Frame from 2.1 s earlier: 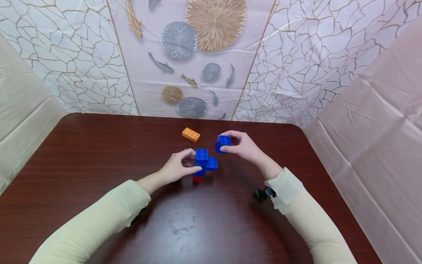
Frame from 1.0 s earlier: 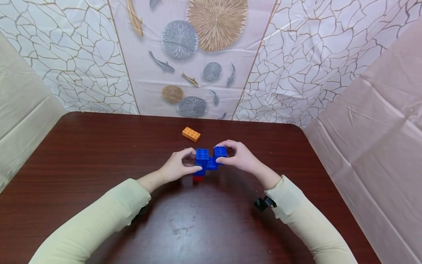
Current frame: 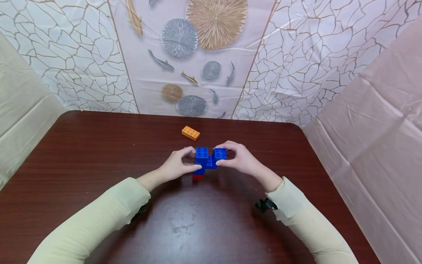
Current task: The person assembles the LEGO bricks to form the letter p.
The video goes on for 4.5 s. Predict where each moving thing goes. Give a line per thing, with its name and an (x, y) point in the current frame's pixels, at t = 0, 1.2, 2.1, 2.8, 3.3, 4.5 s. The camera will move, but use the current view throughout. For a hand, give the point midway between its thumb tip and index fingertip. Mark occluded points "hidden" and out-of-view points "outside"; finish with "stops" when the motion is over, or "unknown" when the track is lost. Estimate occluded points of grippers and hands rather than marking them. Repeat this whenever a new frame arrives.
blue square brick: (219, 156) (219, 157) (213, 154) (201, 152) (199, 151) (206, 150)
blue and red brick stack: (201, 163) (201, 163) (201, 163) (201, 163) (201, 163) (188, 156)
orange flat brick: (191, 133) (191, 133) (191, 133) (191, 133) (191, 132) (217, 126)
left hand: (204, 161) (204, 162) (200, 159) (187, 158) (185, 158) (191, 156)
right hand: (219, 155) (221, 154) (217, 147) (205, 135) (200, 137) (225, 123)

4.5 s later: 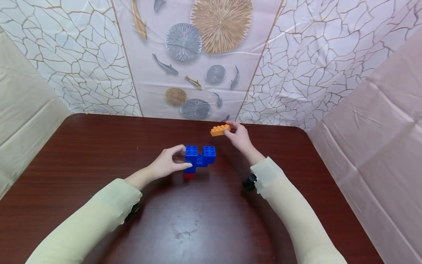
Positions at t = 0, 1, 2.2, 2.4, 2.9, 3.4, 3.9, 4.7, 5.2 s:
blue square brick: (209, 154) (220, 154) (224, 157) (224, 157) (225, 158) (224, 160) (224, 159) (225, 159) (226, 155)
blue and red brick stack: (191, 161) (202, 163) (207, 161) (207, 161) (208, 161) (211, 162) (211, 162) (212, 163) (211, 166)
orange flat brick: (220, 130) (231, 128) (216, 143) (215, 145) stops
left hand: (194, 160) (207, 158) (211, 157) (211, 157) (211, 157) (211, 158) (211, 158) (212, 158) (209, 165)
right hand: (229, 126) (240, 127) (224, 141) (224, 143) (219, 140) (213, 144) (217, 144) (224, 146) (224, 147)

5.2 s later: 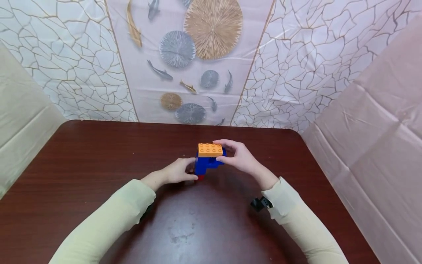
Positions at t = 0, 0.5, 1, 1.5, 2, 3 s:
blue square brick: (221, 158) (224, 151) (223, 144) (221, 146) (218, 149) (215, 154)
blue and red brick stack: (202, 165) (206, 163) (206, 157) (205, 160) (204, 163) (203, 165)
orange flat brick: (210, 150) (212, 141) (212, 130) (210, 134) (208, 140) (206, 146)
right hand: (218, 150) (223, 141) (225, 131) (223, 136) (221, 142) (218, 147)

